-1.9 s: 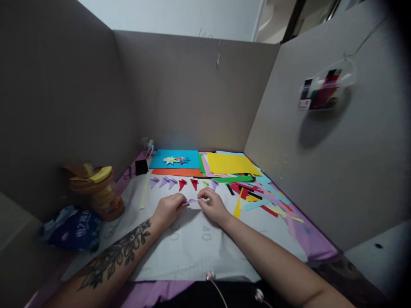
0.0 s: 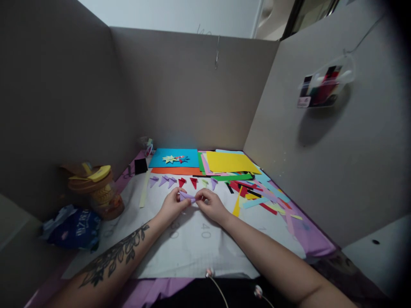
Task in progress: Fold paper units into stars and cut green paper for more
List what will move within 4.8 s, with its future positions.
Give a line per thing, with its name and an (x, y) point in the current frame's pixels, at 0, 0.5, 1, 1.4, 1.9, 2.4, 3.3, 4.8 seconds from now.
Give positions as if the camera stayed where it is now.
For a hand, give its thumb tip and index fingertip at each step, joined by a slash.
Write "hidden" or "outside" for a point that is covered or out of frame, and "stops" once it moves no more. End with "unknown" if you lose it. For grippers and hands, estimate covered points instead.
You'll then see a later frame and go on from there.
purple folded paper unit: (187, 197) (189, 197) (188, 198) (188, 199) (199, 194) stops

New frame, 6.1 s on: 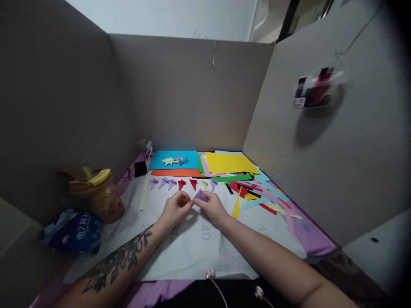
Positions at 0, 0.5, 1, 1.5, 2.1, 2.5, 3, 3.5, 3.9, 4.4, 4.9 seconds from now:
purple folded paper unit: (200, 197) (199, 196) (197, 199) (201, 195) (192, 194) (194, 197) (192, 199) (192, 204) (192, 203) (190, 203) (190, 198)
left hand: (192, 202)/(190, 203) (191, 202)/(192, 203) (190, 202)/(191, 205) (189, 201)/(189, 204) (188, 199)/(186, 204) (191, 202)/(191, 204) (189, 203)/(187, 202) (187, 204)/(188, 202) (190, 204)/(187, 202) (191, 204)/(186, 201) (188, 198)/(181, 195)
right hand: (194, 201)/(197, 203) (194, 200)/(197, 203) (192, 205)/(196, 208) (198, 197)/(202, 200) (203, 191)/(205, 194) (194, 202)/(197, 204) (197, 201)/(197, 199) (201, 204)/(201, 200) (200, 201)/(197, 201) (195, 202)/(194, 206) (202, 195)/(200, 196)

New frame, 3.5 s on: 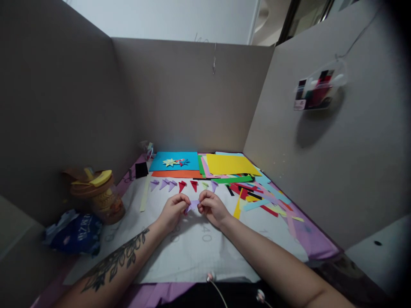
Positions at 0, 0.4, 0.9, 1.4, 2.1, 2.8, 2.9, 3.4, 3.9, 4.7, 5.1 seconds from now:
left hand: (187, 206)/(189, 204) (191, 205)/(188, 204) (192, 206)/(187, 203) (188, 199)/(182, 197) (190, 203)/(191, 201) (189, 206)/(191, 202) (191, 207)/(193, 202) (188, 199)/(184, 202) (189, 203)/(187, 203) (190, 209)/(192, 210) (193, 207)/(195, 208)
right hand: (202, 205)/(202, 201) (201, 203)/(198, 203) (196, 204)/(195, 207) (202, 197)/(201, 197) (201, 206)/(194, 200) (201, 203)/(195, 193) (200, 202)/(195, 199) (196, 204)/(199, 201) (196, 201)/(197, 201) (199, 207)/(196, 209) (200, 206)/(198, 209)

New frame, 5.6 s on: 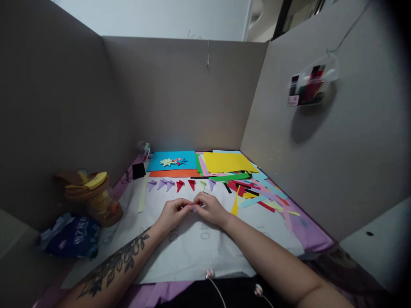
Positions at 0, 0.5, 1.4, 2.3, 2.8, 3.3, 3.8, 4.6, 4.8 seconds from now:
purple folded paper unit: (194, 208) (191, 203) hidden (191, 201) (187, 202) (188, 200) (186, 198) (189, 203) (188, 205)
left hand: (191, 207)/(193, 207) (189, 202)/(191, 203) (190, 205)/(191, 206) (190, 207)/(187, 200) (189, 202)/(185, 194) (185, 199)/(179, 192) (183, 197)/(176, 191) (191, 205)/(190, 202) (191, 204)/(189, 205)
right hand: (196, 205)/(195, 208) (194, 205)/(192, 204) (194, 202)/(192, 204) (197, 199)/(197, 202) (195, 203)/(195, 207) (198, 198)/(197, 199) (199, 197)/(198, 201) (198, 199)/(195, 196) (215, 184)/(210, 183)

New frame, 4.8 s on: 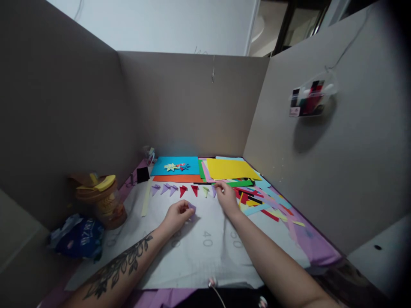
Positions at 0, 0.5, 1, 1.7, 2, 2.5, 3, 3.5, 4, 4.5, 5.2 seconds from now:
purple folded paper unit: (215, 190) (208, 193) (197, 212) (197, 204) (197, 205) (196, 207) (196, 209) (195, 212) (195, 212) stops
left hand: (194, 210)/(192, 210) (194, 207)/(193, 209) (197, 212)/(195, 212) (192, 207)/(191, 208) (193, 208)/(191, 210) (192, 208)/(190, 211) (192, 209)/(189, 213) (192, 206)/(188, 211) (193, 205)/(189, 211) (192, 205)/(189, 211) (193, 206)/(188, 203)
right hand: (218, 190)/(213, 188) (216, 196)/(206, 190) (201, 204)/(196, 204) (202, 201)/(199, 201) (202, 202)/(200, 200) (201, 204)/(198, 204) (200, 205)/(197, 205) (199, 205)/(197, 201) stops

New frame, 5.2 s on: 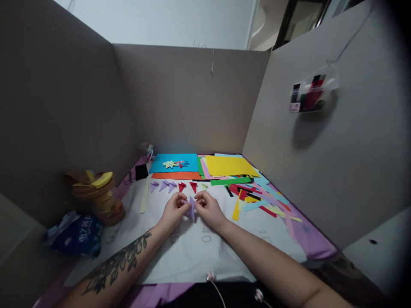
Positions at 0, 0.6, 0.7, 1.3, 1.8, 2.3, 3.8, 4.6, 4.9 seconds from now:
purple folded paper unit: (193, 212) (194, 212) (195, 212) (193, 205) (195, 203) (194, 203) (193, 203) (193, 213) (193, 214)
right hand: (196, 204)/(196, 200) (195, 205)/(195, 200) (196, 205)/(196, 200) (196, 204)/(198, 207) (199, 202)/(196, 204) (197, 203)/(195, 205) (196, 206)/(194, 209) (194, 205)/(196, 208) (196, 206)/(199, 208)

